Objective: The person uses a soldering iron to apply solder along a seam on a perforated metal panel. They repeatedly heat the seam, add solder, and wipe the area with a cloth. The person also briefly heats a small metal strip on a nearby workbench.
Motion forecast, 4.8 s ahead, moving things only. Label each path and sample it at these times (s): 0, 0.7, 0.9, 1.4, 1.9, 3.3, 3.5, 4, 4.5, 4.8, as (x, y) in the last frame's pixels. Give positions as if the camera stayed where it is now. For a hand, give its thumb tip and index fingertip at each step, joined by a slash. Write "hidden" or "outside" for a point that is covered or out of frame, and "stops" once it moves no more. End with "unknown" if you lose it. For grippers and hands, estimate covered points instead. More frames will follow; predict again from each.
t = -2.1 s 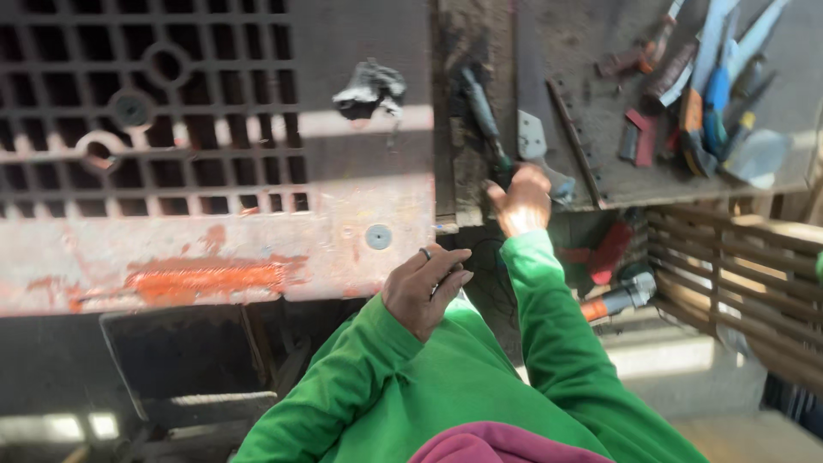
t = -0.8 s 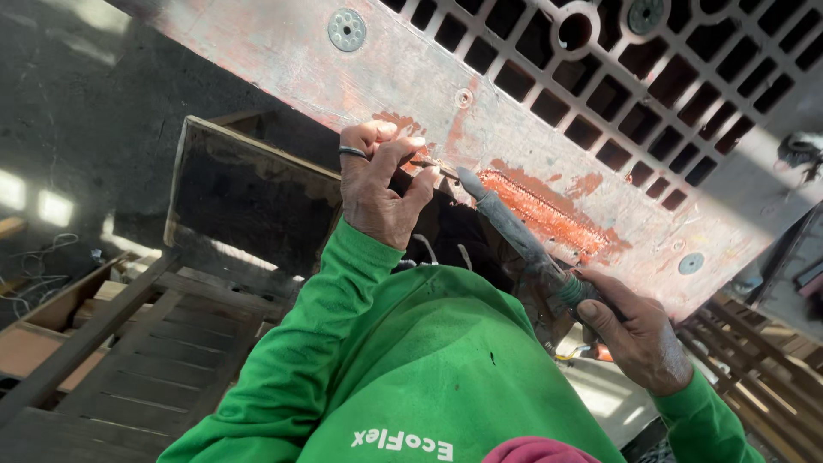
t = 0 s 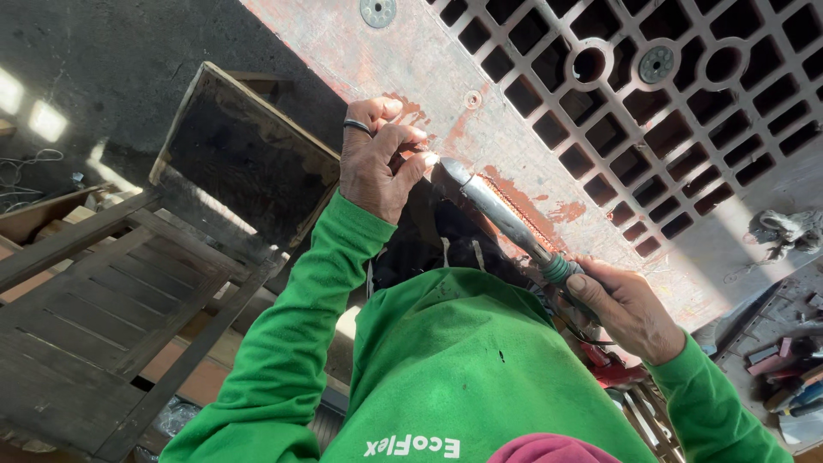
soldering iron with green handle: (530, 243) (530, 226) (548, 224) (560, 236) (539, 236) (534, 231) stops
left hand: (431, 160)/(419, 145) (414, 151)/(404, 135) (419, 159)/(405, 136) (427, 163)/(406, 136) (419, 161)/(404, 141) (417, 160)/(401, 135) (416, 160)/(400, 138) (418, 159)/(404, 139) stops
right hand: (575, 283)/(555, 266) (573, 268)/(556, 243) (598, 267)/(573, 250) (606, 282)/(591, 257) (584, 277)/(569, 255) (582, 271)/(563, 250) (584, 274)/(562, 252) (580, 272)/(562, 250) stops

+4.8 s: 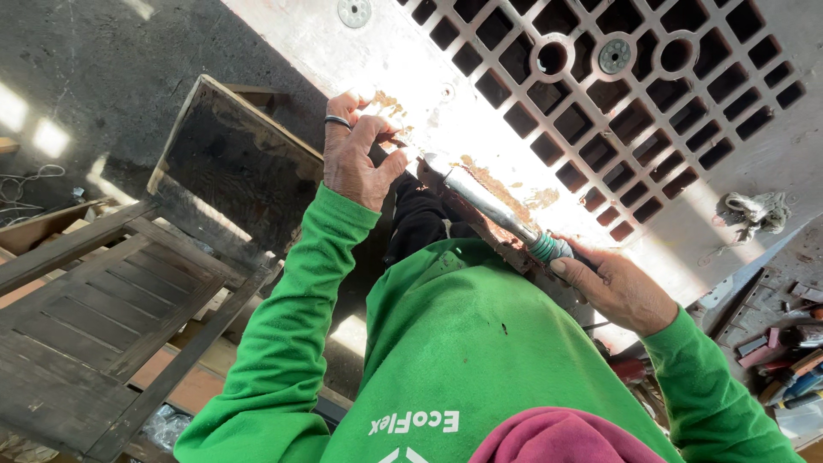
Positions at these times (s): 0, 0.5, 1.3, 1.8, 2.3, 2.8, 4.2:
soldering iron with green handle: (517, 228) (516, 228) (511, 235) (500, 229) (495, 255) (486, 253) (510, 235)
right hand: (559, 268)/(552, 247) (554, 266)/(552, 245) (547, 281)/(537, 256) (534, 273)/(529, 253) (531, 300)/(522, 279) (520, 303)/(512, 282) (544, 281)/(544, 257)

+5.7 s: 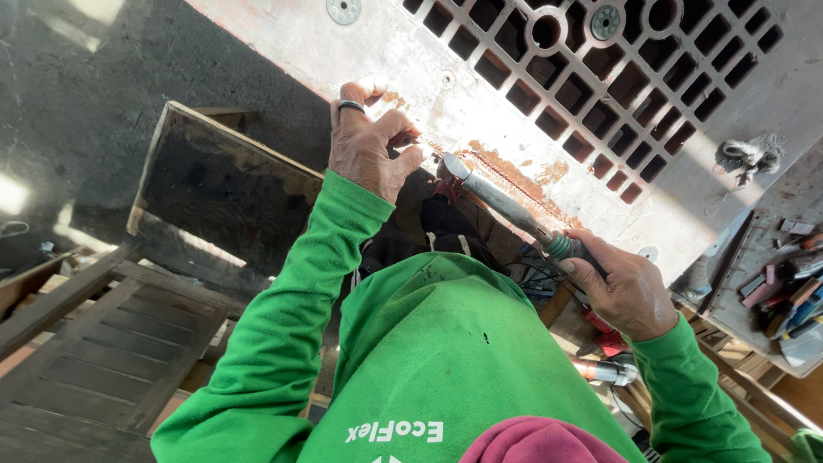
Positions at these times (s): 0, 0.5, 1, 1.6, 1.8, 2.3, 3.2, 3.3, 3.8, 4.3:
soldering iron with green handle: (530, 225) (531, 224) (534, 230) (528, 227) (527, 227) (534, 216) (541, 204) (541, 205) (544, 212) (546, 212)
left hand: (420, 152)/(408, 136) (425, 151)/(413, 135) (428, 153)/(416, 103) (426, 151)/(420, 127) (422, 154)/(410, 143) (428, 160)/(420, 150) stops
right hand: (564, 265)/(567, 232) (567, 265)/(573, 233) (573, 274)/(571, 249) (571, 269)/(567, 245) (569, 265)/(564, 241) (579, 250)/(572, 228) (587, 241)/(580, 215) (588, 245)/(578, 218) (592, 249)/(576, 229) (591, 247)/(579, 230)

